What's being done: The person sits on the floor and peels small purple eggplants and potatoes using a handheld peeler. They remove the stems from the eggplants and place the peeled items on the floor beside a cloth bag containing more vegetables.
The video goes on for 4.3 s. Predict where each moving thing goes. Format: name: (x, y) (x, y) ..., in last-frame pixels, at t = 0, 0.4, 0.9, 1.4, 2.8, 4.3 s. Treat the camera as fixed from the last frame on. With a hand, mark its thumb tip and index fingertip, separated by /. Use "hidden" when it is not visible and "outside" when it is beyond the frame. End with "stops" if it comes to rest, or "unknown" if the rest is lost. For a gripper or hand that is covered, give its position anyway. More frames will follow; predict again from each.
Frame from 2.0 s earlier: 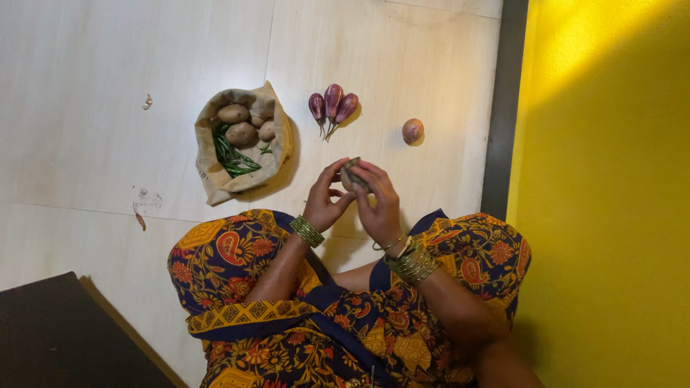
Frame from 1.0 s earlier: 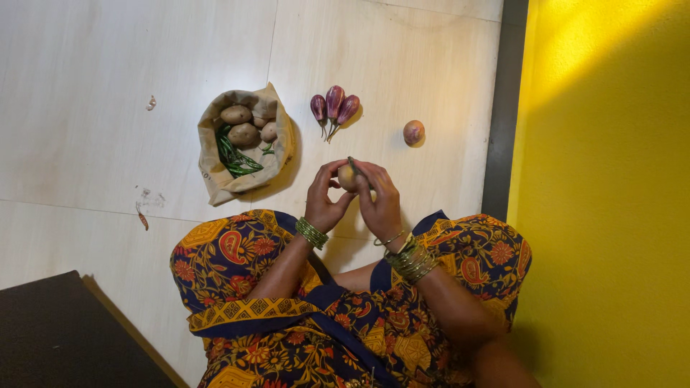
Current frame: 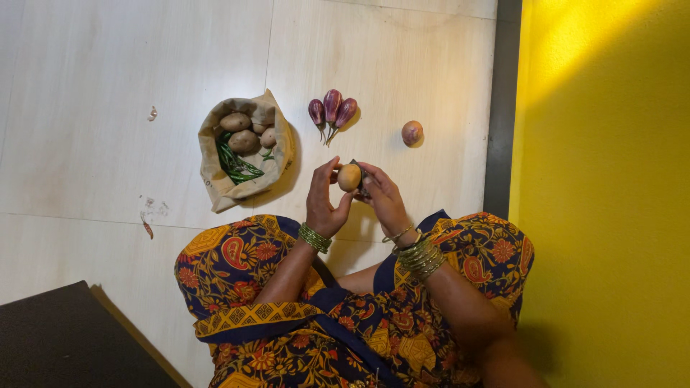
dark green checked scrubbing cloth: (360, 175) (345, 176) (357, 176) (348, 172) (361, 179) (363, 179)
right hand: (366, 179)/(356, 163) (358, 194)/(342, 179) (364, 185)/(358, 167) (364, 186)/(352, 166) (361, 186)/(360, 171) (367, 187)/(365, 177)

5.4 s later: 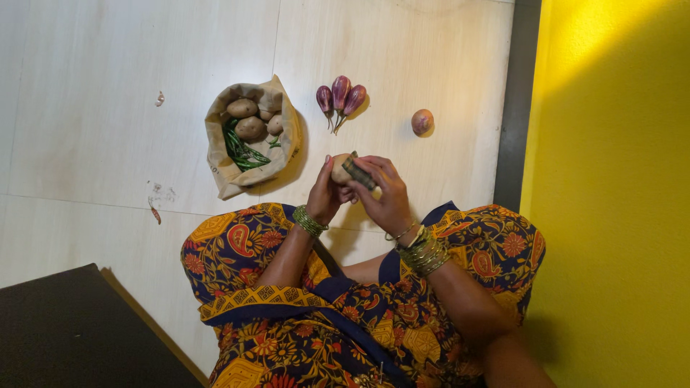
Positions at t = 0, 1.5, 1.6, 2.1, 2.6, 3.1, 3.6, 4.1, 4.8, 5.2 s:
dark green checked scrubbing cloth: (359, 172) (368, 168) (358, 181) (362, 170) (362, 171) (352, 186) (368, 174) (364, 172) (353, 181) (342, 195)
left hand: (327, 157)/(355, 165) (329, 159)/(353, 167) (330, 157)/(355, 169) (328, 161)/(350, 165) (334, 164)/(353, 165) (320, 155)/(344, 155) (331, 160)/(350, 158) (327, 156)/(358, 166) (333, 160)/(349, 171) (318, 151)/(346, 166)
right hand: (354, 185)/(359, 161) (369, 174)/(366, 155) (362, 185)/(356, 165) (365, 177)/(359, 157) (366, 182)/(360, 159) (355, 196)/(346, 173) (364, 179)/(361, 162) (365, 180)/(361, 160) (360, 191)/(349, 169) (348, 205)/(332, 183)

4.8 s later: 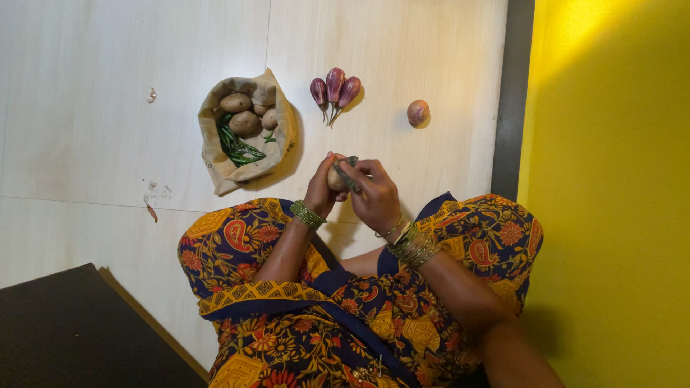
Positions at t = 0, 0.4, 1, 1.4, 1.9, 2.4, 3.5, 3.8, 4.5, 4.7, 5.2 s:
light brown potato: (337, 176) (335, 169) (324, 165) (333, 172) (334, 168) (336, 162) (348, 162) (346, 158) stops
dark green checked scrubbing cloth: (348, 175) (337, 189) (336, 190) (346, 173) (343, 174) (350, 168) (363, 157) (361, 160) (365, 158) (354, 168) (369, 156)
left hand: (328, 154)/(345, 164) (312, 146)/(342, 160) (300, 147)/(329, 154) (314, 145)/(341, 162) (311, 144)/(344, 156) (313, 146)/(339, 147) (337, 161)/(354, 150) (344, 168)/(342, 144) (349, 172)/(341, 135) stops
right hand: (355, 184)/(343, 162) (344, 199)/(326, 178) (341, 198)/(325, 176) (354, 184)/(340, 157) (352, 188)/(338, 160) (356, 184)/(346, 154) (369, 165)/(360, 142) (365, 167)/(358, 147) (366, 168)/(359, 140) (359, 180)/(349, 149) (368, 163)/(361, 142)

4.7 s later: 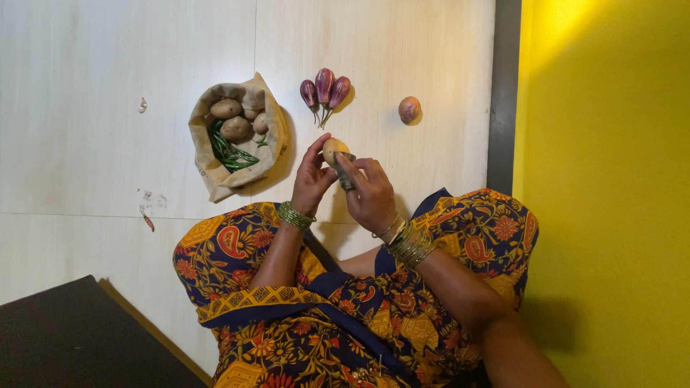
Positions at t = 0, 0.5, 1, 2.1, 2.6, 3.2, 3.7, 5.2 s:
light brown potato: (335, 153) (338, 156) (341, 162) (335, 155) (331, 155) (335, 161) (337, 155) (346, 171)
dark green checked scrubbing cloth: (345, 170) (361, 158) (347, 164) (343, 165) (347, 158) (346, 162) (353, 154) (350, 166)
left hand: (341, 172)/(329, 135) (346, 173)/(330, 139) (352, 181)/(342, 142) (343, 171)/(332, 139) (338, 162)/(336, 144) (343, 171)/(339, 142) (327, 153)/(344, 146) (357, 195)/(358, 163)
right hand: (351, 182)/(339, 152) (359, 165)/(352, 144) (354, 176)/(342, 148) (358, 181)/(339, 152) (356, 174)/(346, 145) (359, 178)/(341, 149) (358, 172)/(353, 139) (353, 178)/(351, 151)

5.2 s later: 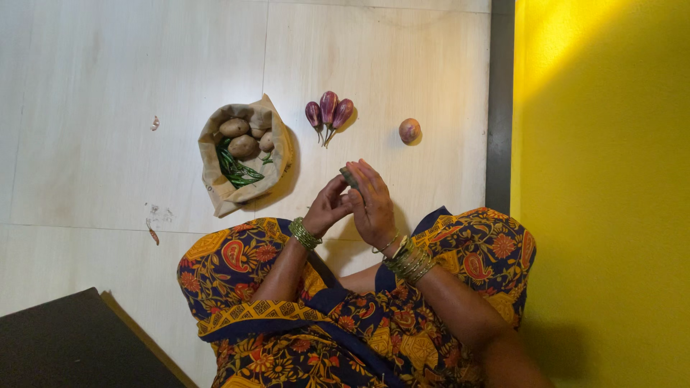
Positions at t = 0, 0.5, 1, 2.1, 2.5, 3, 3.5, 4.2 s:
light brown potato: (345, 182) (341, 180) (341, 179) (342, 176) (336, 183) (334, 177) stops
dark green checked scrubbing cloth: (349, 178) (345, 183) (347, 180) (362, 171) (338, 180) (354, 179) (338, 176) (343, 188)
left hand: (356, 206)/(357, 175) (348, 194)/(343, 162) (350, 190)/(337, 166) (349, 187)/(339, 166) (350, 192)/(345, 163) (351, 186)/(335, 159) (347, 191)/(338, 160) (341, 186)/(326, 162)
right hand: (352, 190)/(350, 163) (343, 194)/(344, 166) (347, 191)/(351, 165) (362, 176)/(356, 161) (349, 200)/(334, 187) (357, 183)/(349, 170) (350, 194)/(337, 178) (346, 197)/(341, 171)

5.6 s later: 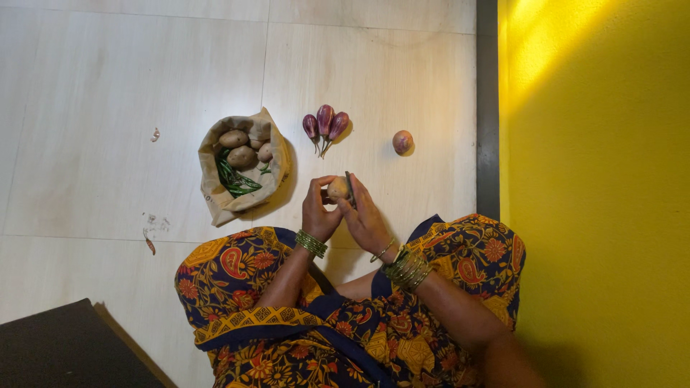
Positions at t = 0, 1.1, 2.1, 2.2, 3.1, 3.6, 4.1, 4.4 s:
light brown potato: (339, 190) (347, 189) (333, 191) (333, 191) (342, 190) (340, 196) (333, 195) (353, 182)
dark green checked scrubbing cloth: (350, 189) (357, 192) (341, 195) (341, 191) (351, 188) (341, 193) (387, 162) (426, 154)
left hand: (349, 197)/(332, 177) (351, 204)/(343, 174) (344, 195)/(331, 177) (348, 200)/(333, 180) (354, 205)/(337, 180) (353, 207)/(338, 184) (347, 204)/(328, 186) (364, 190)/(345, 175)
right hand: (342, 202)/(351, 174) (357, 190)/(350, 176) (349, 215)/(333, 193) (352, 208)/(336, 185) (359, 197)/(350, 177) (354, 206)/(343, 183) (397, 168)/(390, 149) (436, 158)/(435, 138)

